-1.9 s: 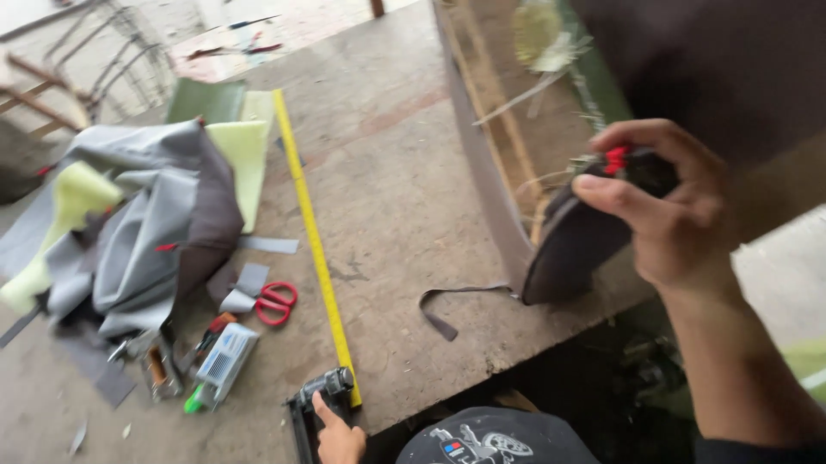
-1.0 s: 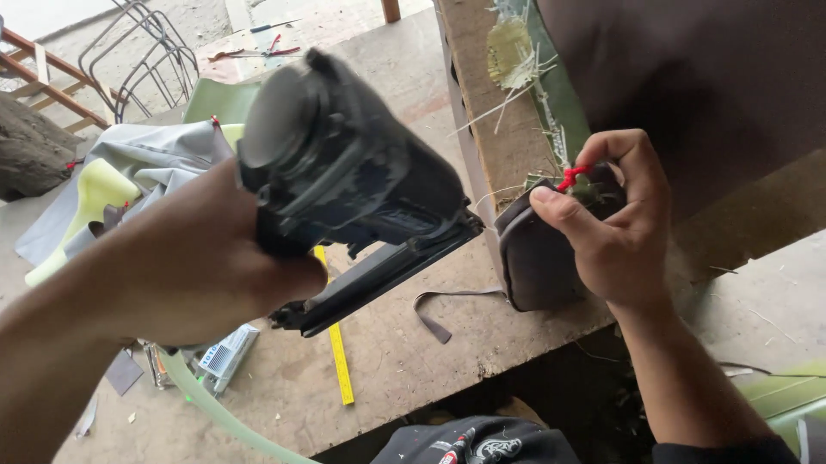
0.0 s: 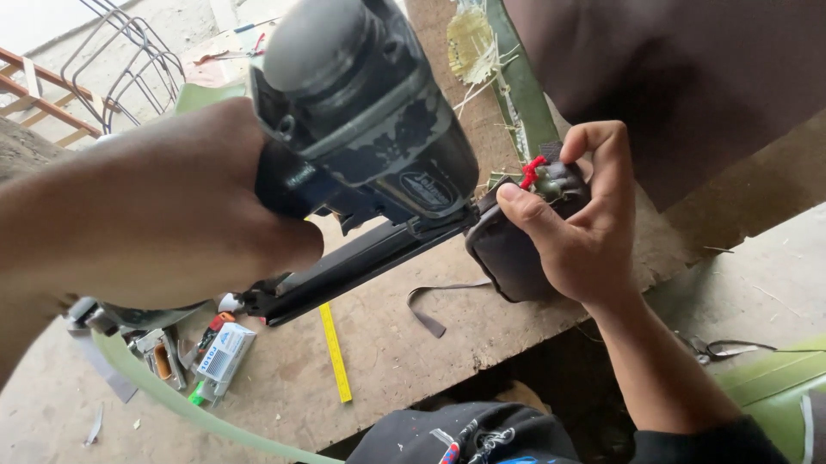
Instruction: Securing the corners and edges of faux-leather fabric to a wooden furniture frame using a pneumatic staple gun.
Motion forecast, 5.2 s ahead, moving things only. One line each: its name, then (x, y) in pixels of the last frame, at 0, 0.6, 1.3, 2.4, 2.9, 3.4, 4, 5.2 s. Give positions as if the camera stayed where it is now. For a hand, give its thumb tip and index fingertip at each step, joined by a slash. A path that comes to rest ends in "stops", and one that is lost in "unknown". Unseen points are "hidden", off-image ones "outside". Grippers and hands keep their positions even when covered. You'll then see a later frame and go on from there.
pneumatic staple gun: (342, 180) (358, 191) (373, 196) (222, 367) (302, 391) (319, 376) stops
red-handled scissors: (263, 297) (263, 297) (263, 297) (263, 297) (263, 297) (263, 292) (328, 218) (569, 135)
wooden frame with brown faux-leather cover: (510, 129) (501, 139) (518, 159) (517, 151) (525, 140) (534, 127) (540, 93) (576, 100)
red-tipped piping end: (532, 171) (517, 181) (511, 175) (606, 124) (663, 149) (738, 181) (664, 173) (630, 169)
left hand: (302, 251)/(275, 238) (294, 265)/(281, 269) (311, 283)/(272, 308) (228, 413)/(233, 383) (341, 404)/(315, 380) (288, 292)/(259, 311) (325, 232)/(330, 216) (501, 119)/(545, 107)
right hand: (510, 191)/(566, 168) (494, 200)/(551, 177) (504, 204)/(547, 172) (580, 174)/(563, 185) unknown

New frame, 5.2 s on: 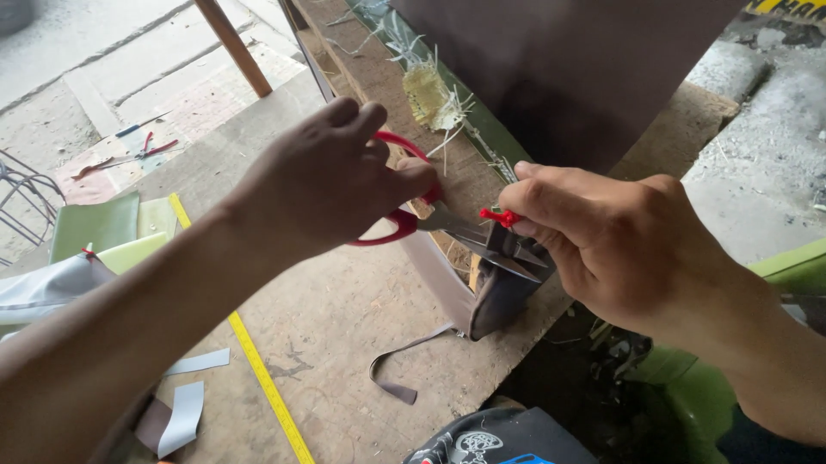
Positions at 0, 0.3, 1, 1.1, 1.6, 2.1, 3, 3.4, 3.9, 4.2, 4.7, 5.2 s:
red-handled scissors: (432, 217) (436, 220) (405, 185) (331, 191) (287, 419) (259, 430) (259, 430) (259, 430) (259, 430) (259, 430) (229, 429) (207, 427)
wooden frame with brown faux-leather cover: (445, 161) (452, 165) (427, 174) (427, 174) (427, 174) (423, 158) (343, 260) (323, 283) (354, 284) (378, 282) (387, 279) (391, 292)
red-tipped piping end: (501, 219) (513, 206) (563, 134) (531, 142) (544, 8) hidden hidden hidden hidden hidden hidden hidden
left hand: (386, 190)/(421, 173) (407, 188)/(426, 180) (397, 181)/(405, 138) (356, 193)/(347, 167) (325, 420)/(307, 420) (435, 364)/(433, 363) (314, 363)/(331, 342) (233, 375)/(230, 372) (214, 336)/(204, 325) (227, 333)/(223, 322) (304, 419)/(298, 413) (229, 430)/(196, 429)
right hand: (520, 221)/(508, 205) (530, 204)/(518, 193) (554, 171)/(574, 142) (522, 212)/(568, 152) (527, 92)/outside (428, 41)/outside (345, 126)/(369, 87) (365, 199)/(399, 158) (419, 265)/(479, 252) (457, 349)/(467, 360) (454, 348)/(467, 358) (465, 398)/(487, 399)

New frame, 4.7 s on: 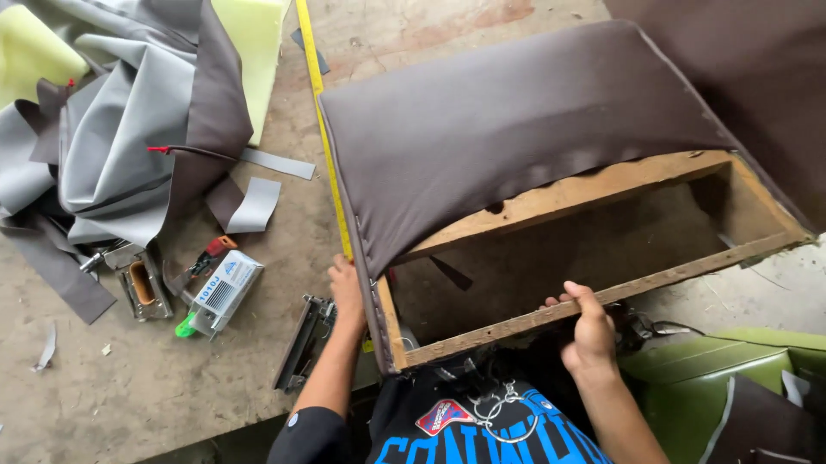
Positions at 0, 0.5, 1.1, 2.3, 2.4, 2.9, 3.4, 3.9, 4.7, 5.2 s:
pneumatic staple gun: (307, 342) (307, 342) (307, 342) (307, 342) (307, 342) (307, 342) (307, 342) (337, 337) (376, 342) (579, 244)
red-handled scissors: (325, 249) (287, 236) (280, 250) stops
wooden frame with brown faux-leather cover: (542, 187) (505, 199) (523, 186) stops
left hand: (356, 270)/(351, 262) (295, 247)/(265, 231) (490, 236)/(482, 244) (516, 207)/(530, 232) (502, 206)/(515, 224) (518, 227)/(530, 249) (521, 234)/(537, 255) (343, 360)/(305, 346) (385, 355)/(384, 367) (567, 285)/(566, 282)
right hand: (566, 284)/(566, 297) (527, 327)/(537, 335) (586, 223)/(570, 238) (550, 202)/(560, 230) (552, 202)/(554, 228) (548, 210)/(559, 236) (541, 211)/(551, 244) (536, 230)/(543, 254) (547, 226)/(560, 254) (530, 241)/(536, 269)

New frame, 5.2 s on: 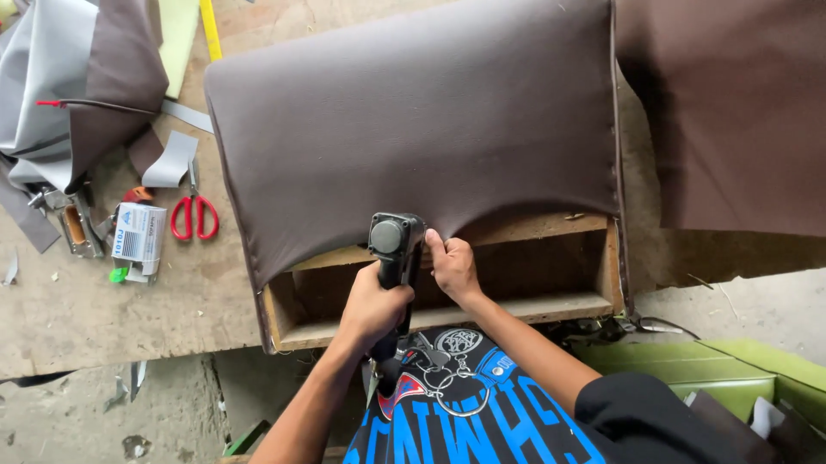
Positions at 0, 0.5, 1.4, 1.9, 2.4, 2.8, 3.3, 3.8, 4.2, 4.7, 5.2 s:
pneumatic staple gun: (394, 264) (375, 275) (442, 256) (466, 250) (475, 249) (496, 239) (518, 227) (524, 228) (553, 222) (578, 219) (596, 213)
left hand: (408, 298)/(408, 294) (393, 303)/(392, 300) (453, 292)/(453, 297) (476, 286)/(474, 281) (481, 288)/(484, 297) (500, 280)/(500, 282) (517, 268)/(515, 264) (523, 266)/(514, 259) (541, 261)/(540, 253) (561, 261)/(558, 253) (575, 257)/(573, 244)
right hand: (429, 234)/(433, 263) (428, 226)/(427, 257) (492, 214)/(492, 240) (493, 211)/(488, 237) (539, 191)/(535, 212) (529, 216)/(533, 234) (529, 216)/(530, 233) (564, 204)/(558, 216) (559, 213)/(556, 227) (569, 256)/(565, 265) (573, 264)/(567, 278)

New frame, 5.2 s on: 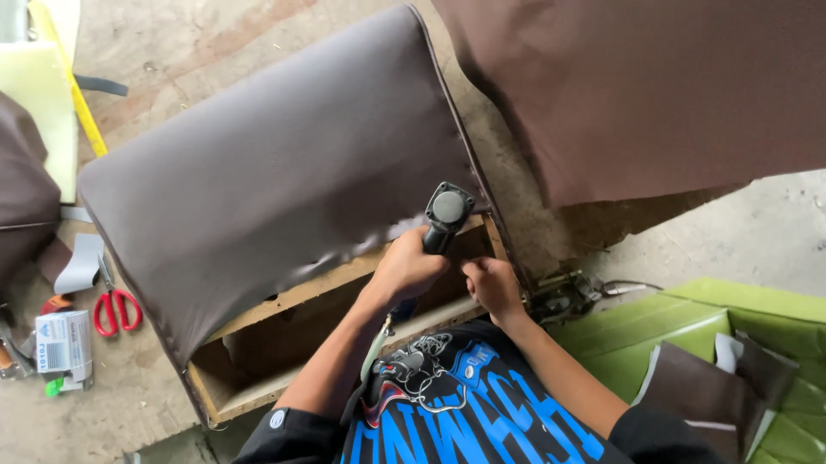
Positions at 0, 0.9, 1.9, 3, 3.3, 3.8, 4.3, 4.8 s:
pneumatic staple gun: (443, 223) (239, 419) (142, 409) (171, 363) (170, 371) (188, 356) (189, 351) (223, 326)
left hand: (441, 266)/(444, 253) (269, 436)/(264, 445) (166, 431)/(155, 448) (183, 393)/(190, 389) (183, 407)/(187, 405) (195, 391)/(200, 386) (200, 386)/(204, 384) (231, 355)/(236, 346)
right hand: (466, 267)/(462, 281) (287, 283)/(295, 285) (220, 305)/(239, 322) (234, 321)/(248, 334) (234, 312)/(244, 324) (267, 301)/(273, 320) (285, 280)/(291, 298) (301, 282)/(308, 296)

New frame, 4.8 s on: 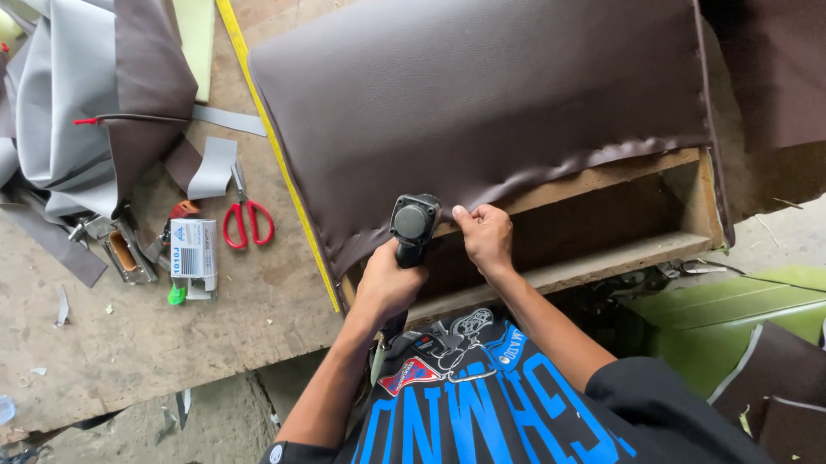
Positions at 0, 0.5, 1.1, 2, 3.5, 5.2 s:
pneumatic staple gun: (412, 238) (432, 234) (456, 221) (511, 206) (315, 318) (221, 265)
wooden frame with brown faux-leather cover: (490, 129) (490, 129) (490, 129) (490, 129) (490, 129) (449, 152)
left hand: (424, 268)/(420, 262) (444, 271)/(439, 259) (468, 259)/(461, 249) (527, 244)/(518, 238) (346, 329)/(347, 351) (255, 280)/(242, 276)
right hand: (460, 209)/(466, 224) (482, 201)/(486, 215) (509, 191)/(509, 205) (530, 185)/(532, 197) (356, 253)/(363, 279) (671, 245)/(708, 249)

